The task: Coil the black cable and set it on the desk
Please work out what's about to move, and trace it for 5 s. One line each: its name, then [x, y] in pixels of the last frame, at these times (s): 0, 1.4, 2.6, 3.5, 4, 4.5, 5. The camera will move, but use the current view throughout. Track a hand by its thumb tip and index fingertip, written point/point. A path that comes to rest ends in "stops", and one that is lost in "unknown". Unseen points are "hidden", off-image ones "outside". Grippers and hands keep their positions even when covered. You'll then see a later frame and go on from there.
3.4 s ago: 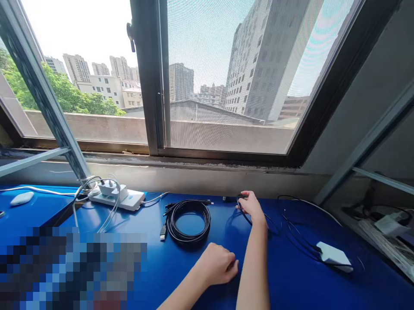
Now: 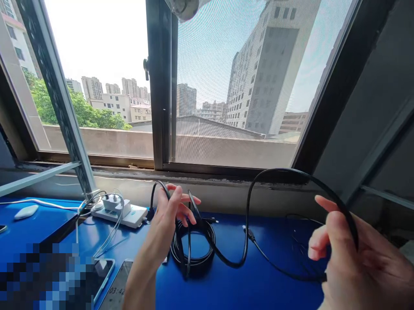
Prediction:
black cable: [243, 237] [231, 221] [230, 223] [241, 230] [254, 214] [262, 191] [230, 190]
left hand: [182, 186]/[178, 193] [204, 195]/[203, 227] [199, 186]/[186, 214] [212, 192]/[200, 217] [243, 214]/[244, 249] [233, 197]/[242, 207] [203, 185]/[207, 182]
right hand: [326, 204]/[315, 197] [242, 204]/[236, 188] [243, 205]/[258, 179] [253, 206]/[247, 191] [267, 210]/[274, 195] [299, 201]/[305, 184] [244, 185]/[264, 171]

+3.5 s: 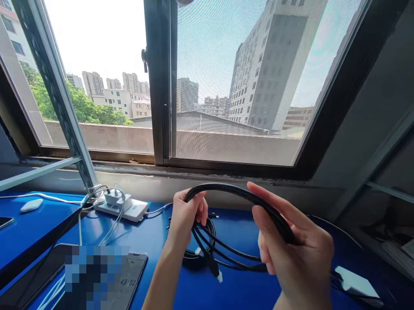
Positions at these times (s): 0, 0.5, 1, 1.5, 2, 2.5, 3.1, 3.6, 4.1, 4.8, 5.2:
black cable: [239, 226] [253, 210] [263, 186] [230, 186] [225, 200] [227, 212] [229, 215] [223, 209] [217, 211] [209, 220] [209, 222]
left hand: [210, 187]/[198, 212] [242, 209]/[243, 244] [232, 192]/[241, 202] [202, 180]/[207, 177] [209, 191]/[207, 191] [198, 179]/[198, 206] [212, 181]/[215, 175] [219, 187]/[218, 194] [214, 190]/[212, 194] [211, 199]/[209, 201] [211, 201]/[210, 202]
right hand: [253, 202]/[247, 186] [268, 206]/[275, 190] [302, 197]/[309, 179] [244, 180]/[265, 166] [238, 185]/[241, 168] [241, 184]/[236, 179] [237, 185]/[231, 181] [233, 183]/[232, 176] [227, 184]/[226, 181] [219, 194]/[220, 200] [218, 195]/[221, 202]

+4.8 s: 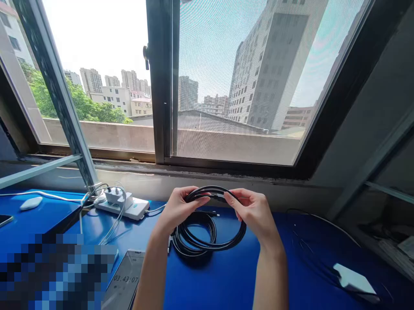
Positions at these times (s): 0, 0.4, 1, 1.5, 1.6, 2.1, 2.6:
black cable: [212, 218] [212, 220] [212, 219] [209, 214] [205, 217] [195, 229] [194, 231]
left hand: [214, 197]/[211, 199] [214, 199]/[212, 200] [213, 196]/[208, 203] [203, 201]/[196, 207] [195, 202]/[191, 206] [184, 213]/[180, 213] [180, 223]/[175, 220]
right hand: [222, 192]/[222, 198] [221, 193]/[224, 200] [226, 188]/[219, 180] [218, 182]/[222, 182] [212, 186]/[217, 184] [205, 205]/[206, 205] [206, 207]/[207, 205]

